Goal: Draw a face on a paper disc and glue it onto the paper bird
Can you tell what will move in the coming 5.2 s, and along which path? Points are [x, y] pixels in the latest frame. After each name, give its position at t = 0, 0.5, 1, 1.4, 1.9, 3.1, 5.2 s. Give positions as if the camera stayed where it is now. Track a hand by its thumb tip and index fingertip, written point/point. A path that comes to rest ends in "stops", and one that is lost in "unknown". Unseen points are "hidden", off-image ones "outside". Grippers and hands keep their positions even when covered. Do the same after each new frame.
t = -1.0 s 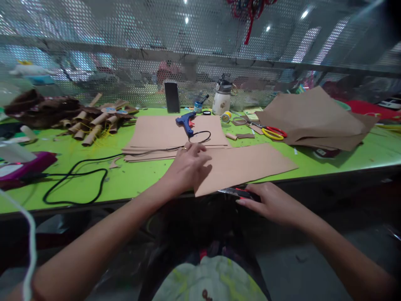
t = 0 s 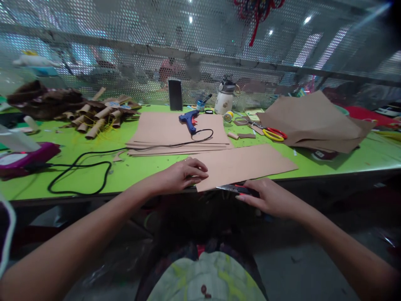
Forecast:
long brown paper strip: [242, 165] [244, 167] [243, 166] [242, 166] [241, 166] [245, 157] [197, 130]
red and black utility knife: [238, 190] [236, 191] [232, 193] [230, 193] [219, 194] hidden [276, 141]
left hand: [202, 180]/[211, 179] [202, 180]/[212, 179] [202, 179]/[211, 180] [202, 179]/[211, 179] [202, 180]/[211, 180] [207, 185]/[213, 175] [144, 182]/[155, 163]
right hand: [239, 197]/[244, 197] [235, 197]/[241, 197] [233, 199]/[238, 199] [230, 201]/[236, 201] [224, 203]/[229, 204] unknown

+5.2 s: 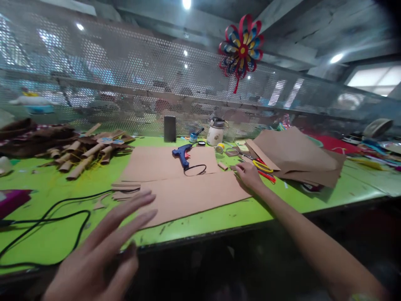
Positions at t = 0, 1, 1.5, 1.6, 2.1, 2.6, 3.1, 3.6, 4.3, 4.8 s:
long brown paper strip: [193, 194] [215, 224] [215, 224] [215, 224] [215, 224] [205, 200] [213, 205] [215, 209] [215, 196] [215, 185]
right hand: [236, 167]/[234, 168] [235, 173]/[236, 168] [236, 172]/[237, 168] [235, 172]/[237, 168] [236, 173]/[238, 168] [234, 174]/[235, 170] [244, 165]/[243, 168] [245, 169]/[246, 174] [255, 165]/[251, 166] [258, 163]/[254, 163]

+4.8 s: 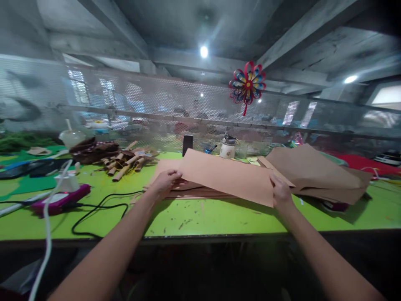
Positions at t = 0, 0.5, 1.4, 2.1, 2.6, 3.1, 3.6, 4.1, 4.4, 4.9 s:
long brown paper strip: [226, 176] [219, 222] [214, 206] [214, 208] [213, 221] [210, 232] [209, 236] [212, 218] [213, 215] [215, 216]
left hand: [182, 169]/[184, 169] [183, 169]/[186, 169] [205, 180]/[202, 182] [209, 181]/[205, 181] [205, 183]/[201, 183] [203, 186]/[201, 188] [206, 188]/[204, 191] [211, 188]/[208, 187] stops
right hand: [268, 173]/[264, 174] [299, 238]/[285, 228] [217, 177]/[219, 182] [216, 183]/[215, 183] [216, 184]/[218, 187] [214, 191]/[213, 190] [213, 191]/[214, 191] [212, 189]/[216, 187] [214, 189]/[217, 186] [217, 188]/[219, 185]

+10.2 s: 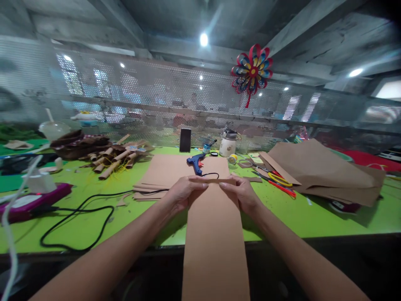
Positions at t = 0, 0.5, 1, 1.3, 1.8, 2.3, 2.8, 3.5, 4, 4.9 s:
long brown paper strip: [216, 241] [217, 245] [222, 246] [221, 246] [219, 246] [216, 255] [220, 253] [219, 245] [219, 248] [217, 253]
left hand: [210, 187]/[210, 181] [206, 189]/[208, 185] [202, 190]/[209, 182] [202, 189]/[208, 180] [201, 190]/[207, 182] [201, 192]/[209, 187] [210, 183]/[212, 194] [215, 200]/[208, 209] [216, 203]/[211, 210] [214, 206]/[204, 212]
right hand: [221, 185]/[224, 186] [222, 186]/[225, 186] [223, 185]/[223, 182] [224, 185]/[223, 181] [224, 186]/[223, 182] [225, 192]/[222, 186] [222, 198]/[220, 194] [223, 200]/[221, 197] [219, 194]/[225, 207] [217, 206]/[217, 207]

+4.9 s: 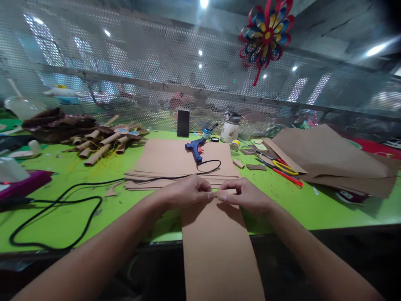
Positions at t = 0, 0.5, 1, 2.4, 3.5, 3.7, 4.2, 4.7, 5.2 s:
long brown paper strip: [219, 249] [220, 247] [219, 247] [218, 247] [227, 248] [229, 244] [232, 238] [228, 233] [221, 238]
left hand: [217, 198]/[205, 203] [219, 198]/[206, 204] [218, 198]/[206, 203] [218, 196]/[206, 203] [219, 192]/[207, 202] [217, 186]/[204, 199] [216, 189]/[216, 192] [210, 181]/[218, 178] [209, 180]/[205, 193]
right hand: [219, 197]/[219, 198] [220, 190]/[228, 202] [225, 179]/[227, 195] [225, 186]/[237, 203] [226, 186]/[240, 197] [228, 184]/[239, 195] [232, 177]/[235, 188] [237, 174]/[236, 187] [236, 181]/[246, 193]

